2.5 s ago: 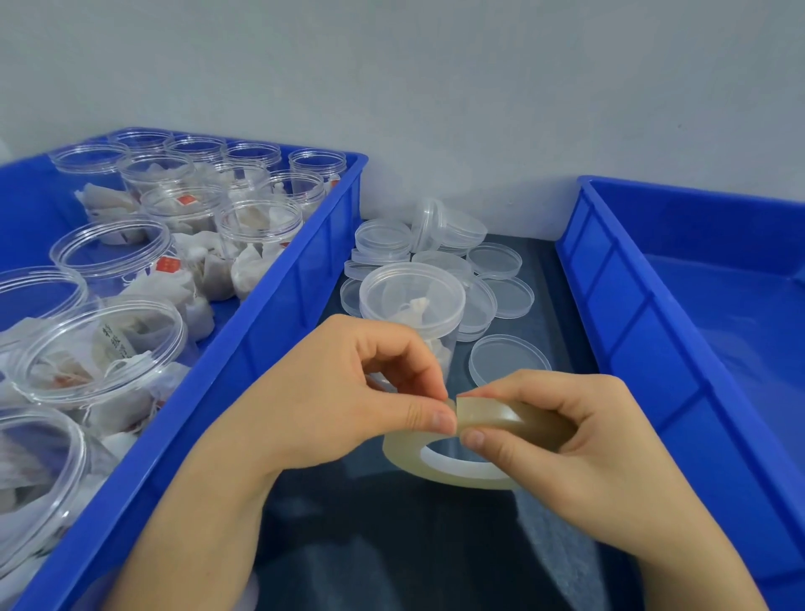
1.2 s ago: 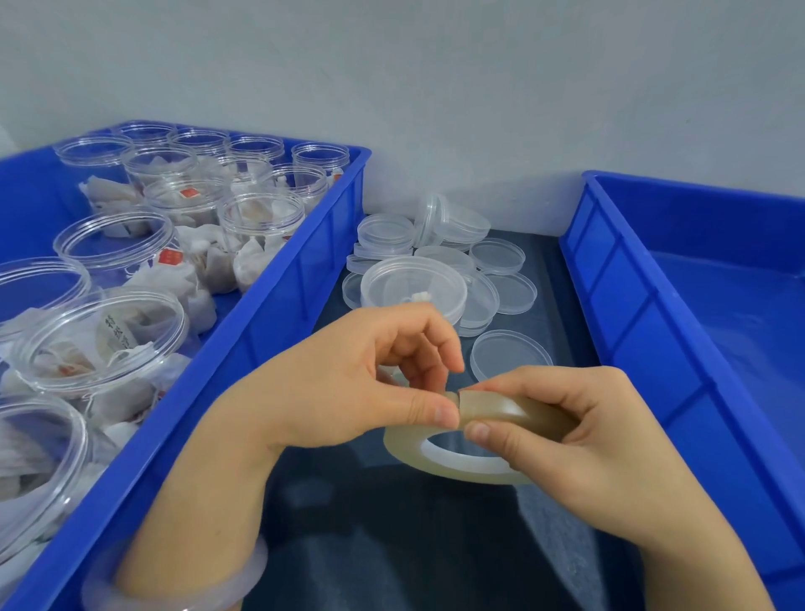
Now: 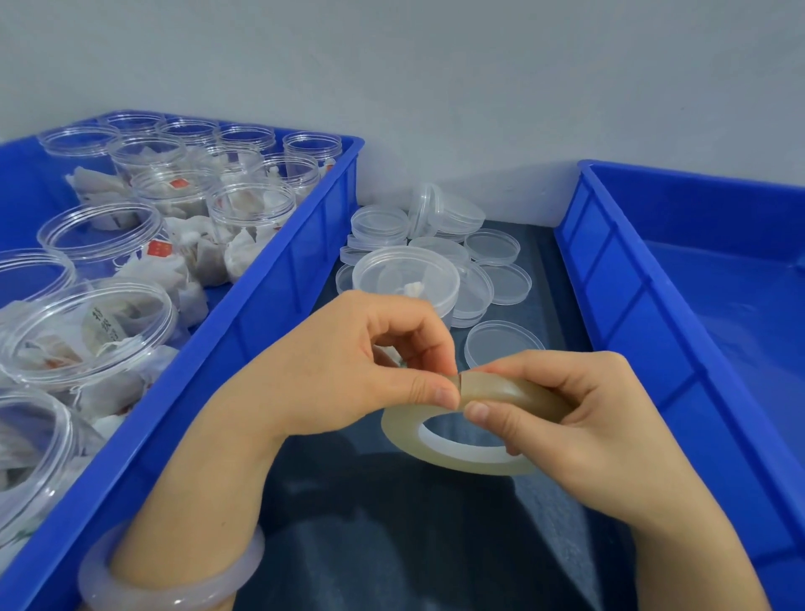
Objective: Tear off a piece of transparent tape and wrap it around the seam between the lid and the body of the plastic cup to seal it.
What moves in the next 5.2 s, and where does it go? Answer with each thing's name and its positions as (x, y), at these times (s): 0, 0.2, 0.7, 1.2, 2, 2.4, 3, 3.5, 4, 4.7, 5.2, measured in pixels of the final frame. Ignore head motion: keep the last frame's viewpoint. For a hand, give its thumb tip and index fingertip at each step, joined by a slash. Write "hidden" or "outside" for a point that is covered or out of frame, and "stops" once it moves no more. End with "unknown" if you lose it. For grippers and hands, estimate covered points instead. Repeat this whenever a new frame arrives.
roll of transparent tape: (473, 423) (473, 422) (472, 426) (487, 428) (502, 433) (529, 331) (541, 278) (502, 300) (506, 302) (521, 339) (523, 349)
lidded clear plastic cup of tea bags: (406, 300) (406, 300) (406, 300) (406, 300) (406, 300) (406, 300) (396, 334) (413, 381) (416, 383) (396, 391) (404, 394)
left hand: (470, 401)/(460, 383) (473, 402)/(459, 379) (473, 409)/(458, 393) (457, 356)/(437, 379) (484, 344)/(492, 319) (394, 292)/(409, 281) (434, 306)/(387, 242) (396, 278)/(415, 287) (445, 325)/(415, 291) (407, 317)/(398, 298) (445, 368)/(408, 303)
right hand: (463, 416)/(448, 385) (466, 416)/(450, 384) (461, 426)/(441, 394) (492, 403)/(481, 396) (453, 389)/(471, 314) (485, 344)/(473, 329) (495, 296)/(471, 298) (476, 329)/(462, 337) (470, 320)/(459, 337) (491, 343)/(453, 341) (468, 340)/(470, 366)

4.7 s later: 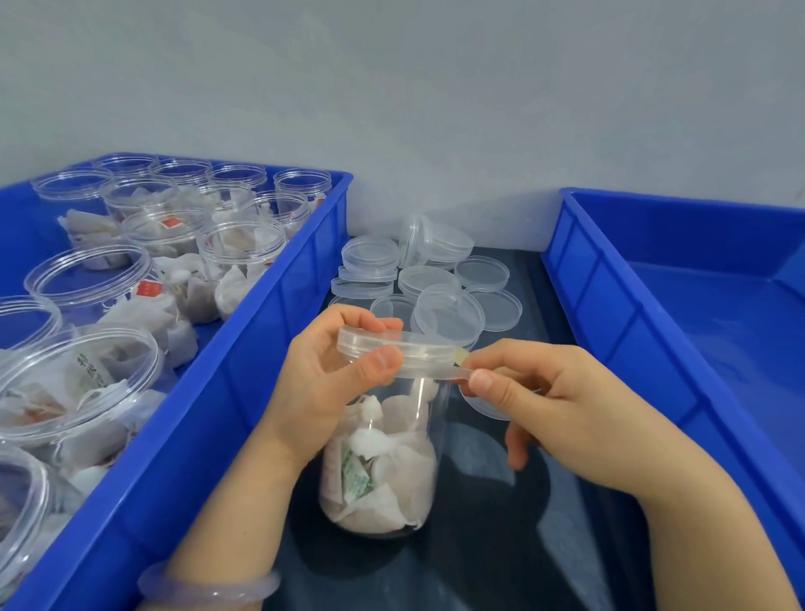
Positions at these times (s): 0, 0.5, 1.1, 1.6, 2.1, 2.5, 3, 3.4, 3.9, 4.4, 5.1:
roll of transparent tape: (509, 375) (513, 384) (515, 376) (510, 384) (501, 366) (508, 357) (505, 361) (500, 351) (501, 358) (495, 355) (493, 356)
lidded clear plastic cup of tea bags: (387, 431) (395, 433) (417, 441) (410, 413) (391, 439) (408, 432) (398, 413) (405, 385) (395, 400) (387, 402) (394, 408)
left hand: (395, 355)/(387, 335) (435, 407)/(397, 339) (439, 395)/(417, 339) (448, 383)/(405, 330) (407, 391)/(395, 347) (435, 407)/(404, 346) (434, 384)/(403, 303) (463, 366)/(406, 298) (426, 369)/(386, 306) (427, 399)/(402, 311) (424, 403)/(420, 341)
right hand: (479, 381)/(442, 377) (456, 377)/(461, 402) (471, 381)/(463, 362) (461, 383)/(451, 327) (475, 389)/(455, 364) (481, 375)/(475, 353) (450, 380)/(459, 348) (460, 362)/(472, 351) (458, 370)/(456, 312) (433, 380)/(443, 320) (435, 384)/(456, 354)

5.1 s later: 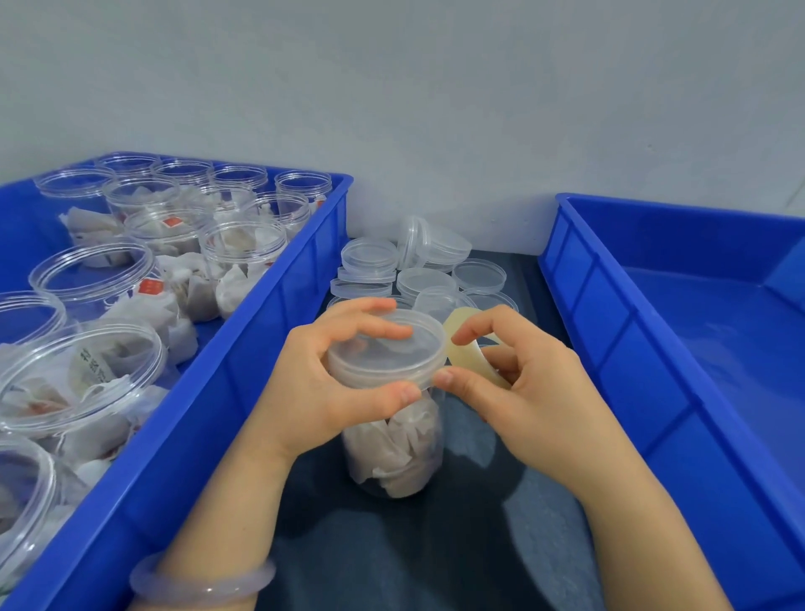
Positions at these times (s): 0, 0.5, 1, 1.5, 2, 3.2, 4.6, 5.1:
roll of transparent tape: (488, 353) (488, 351) (506, 347) (503, 358) (496, 359) (489, 341) (503, 358) (498, 358)
lidded clear plastic cup of tea bags: (391, 403) (401, 390) (401, 384) (408, 389) (407, 392) (413, 401) (417, 386) (408, 387)
left hand: (420, 397)/(417, 338) (453, 394)/(426, 343) (462, 391)/(425, 349) (456, 376)/(466, 325) (462, 379)/(470, 341) (393, 354)/(399, 316) (463, 360)/(462, 320) (450, 370)/(472, 331)
right hand: (432, 380)/(452, 351) (440, 368)/(474, 357) (442, 377)/(454, 387) (454, 385)/(449, 382) (451, 378)/(472, 372) (483, 360)/(463, 333) (460, 382)/(447, 377) (451, 374)/(445, 385)

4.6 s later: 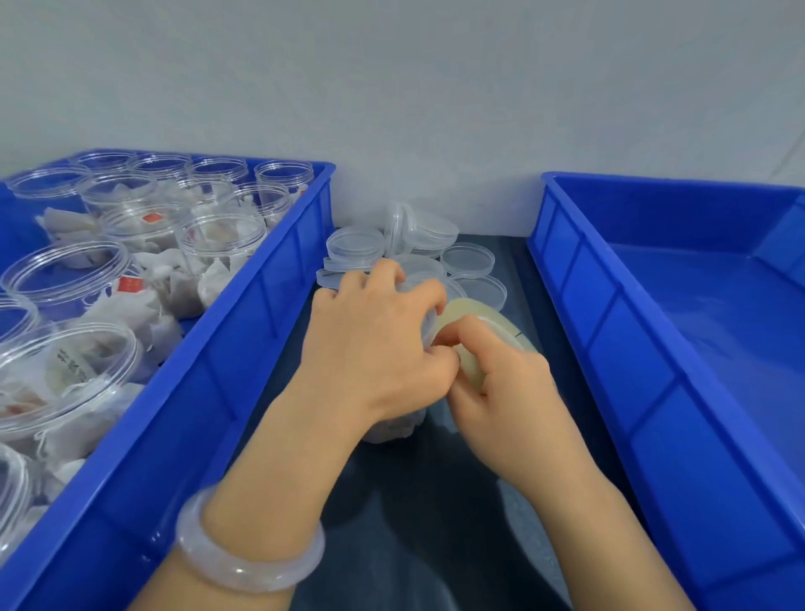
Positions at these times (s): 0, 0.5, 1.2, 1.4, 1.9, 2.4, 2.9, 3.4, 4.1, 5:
roll of transparent tape: (484, 340) (479, 340) (480, 348) (472, 343) (508, 346) (489, 371) (485, 375) (465, 392) (457, 423) (476, 351)
lidded clear plastic cup of tea bags: (400, 372) (391, 373) (388, 373) (383, 372) (388, 377) (386, 380) (386, 379) (386, 382) (385, 382) (376, 389)
left hand: (444, 343)/(444, 304) (431, 354)/(454, 314) (426, 353)/(442, 316) (437, 358)/(445, 319) (441, 371)/(431, 331) (435, 377)/(435, 340) (436, 392)/(441, 348) (435, 398)/(441, 351) (424, 400)/(440, 352) (428, 394)/(442, 360)
right hand: (443, 365)/(429, 361) (433, 358)/(427, 370) (443, 384)/(437, 394) (440, 365)/(427, 369) (453, 369)/(441, 376) (446, 390)/(430, 396) (448, 405)/(430, 391) (436, 423)/(425, 419) (424, 451)/(415, 438) (430, 373)/(427, 368)

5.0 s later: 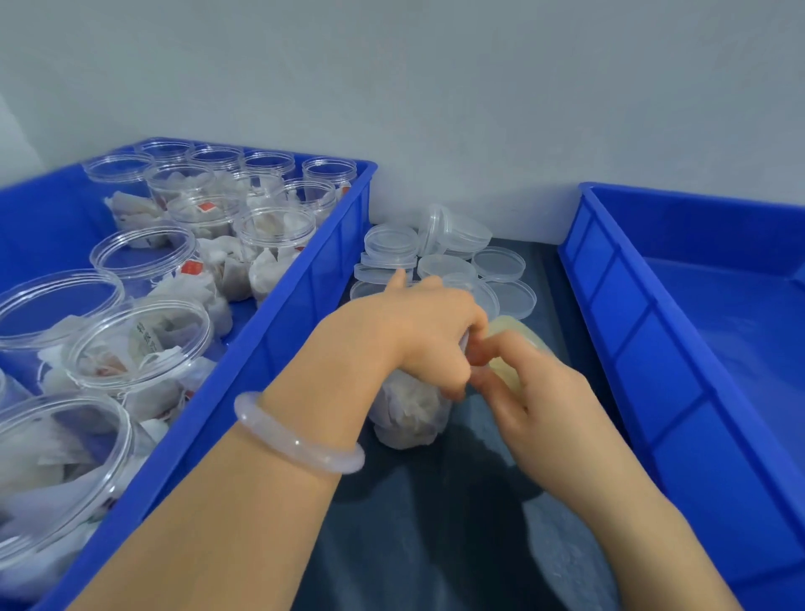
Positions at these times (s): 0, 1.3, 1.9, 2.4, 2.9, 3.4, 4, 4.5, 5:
roll of transparent tape: (513, 353) (542, 365) (517, 389) (514, 400) (494, 423) (486, 435) (491, 450) (557, 414) (537, 378)
lidded clear plastic cup of tea bags: (414, 380) (433, 379) (433, 378) (432, 377) (429, 376) (427, 374) (428, 372) (429, 367) (430, 363)
left hand: (463, 389)/(478, 358) (474, 343)/(470, 312) (480, 358)/(481, 337) (485, 364)/(482, 337) (484, 374)/(481, 340) (479, 376)/(483, 341) (478, 378)/(484, 339) (488, 375)/(489, 331) (489, 373)/(511, 324)
right hand: (468, 369)/(465, 365) (486, 365)/(467, 311) (488, 401)/(465, 356) (481, 409)/(466, 336) (474, 428)/(462, 342) (467, 442)/(465, 340) (466, 464)/(462, 351) (509, 386)/(492, 353) (490, 338)/(495, 357)

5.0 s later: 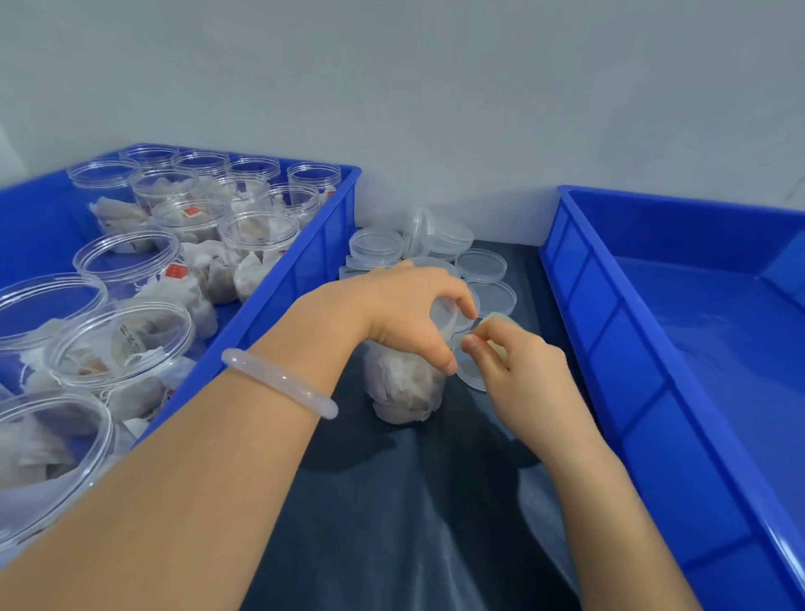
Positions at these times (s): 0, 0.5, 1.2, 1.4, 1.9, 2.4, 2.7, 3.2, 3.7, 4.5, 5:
roll of transparent tape: (506, 369) (492, 341) (501, 371) (506, 365) (518, 318) (484, 342) (503, 334) (500, 371) (494, 378) (484, 359) (480, 340)
lidded clear plastic cup of tea bags: (407, 359) (405, 362) (404, 367) (405, 361) (405, 366) (403, 374) (401, 372) (392, 375) (394, 378) (396, 389) (398, 380)
left hand: (464, 367)/(486, 320) (444, 361)/(472, 335) (487, 363)/(474, 348) (471, 374)/(448, 278) (447, 378)/(458, 296) (469, 379)/(471, 315) (471, 375)/(459, 288) (426, 358)/(447, 301) (448, 377)/(455, 314) (444, 369)/(457, 332) (471, 407)/(441, 323)
right hand: (466, 334)/(470, 352) (468, 359)/(455, 342) (498, 371)/(487, 312) (465, 382)/(488, 304) (463, 331)/(472, 301) (442, 358)/(457, 328) (455, 358)/(466, 318) (481, 384)/(484, 345) (516, 395)/(486, 363) (447, 352)/(470, 363) (448, 356)/(473, 365)

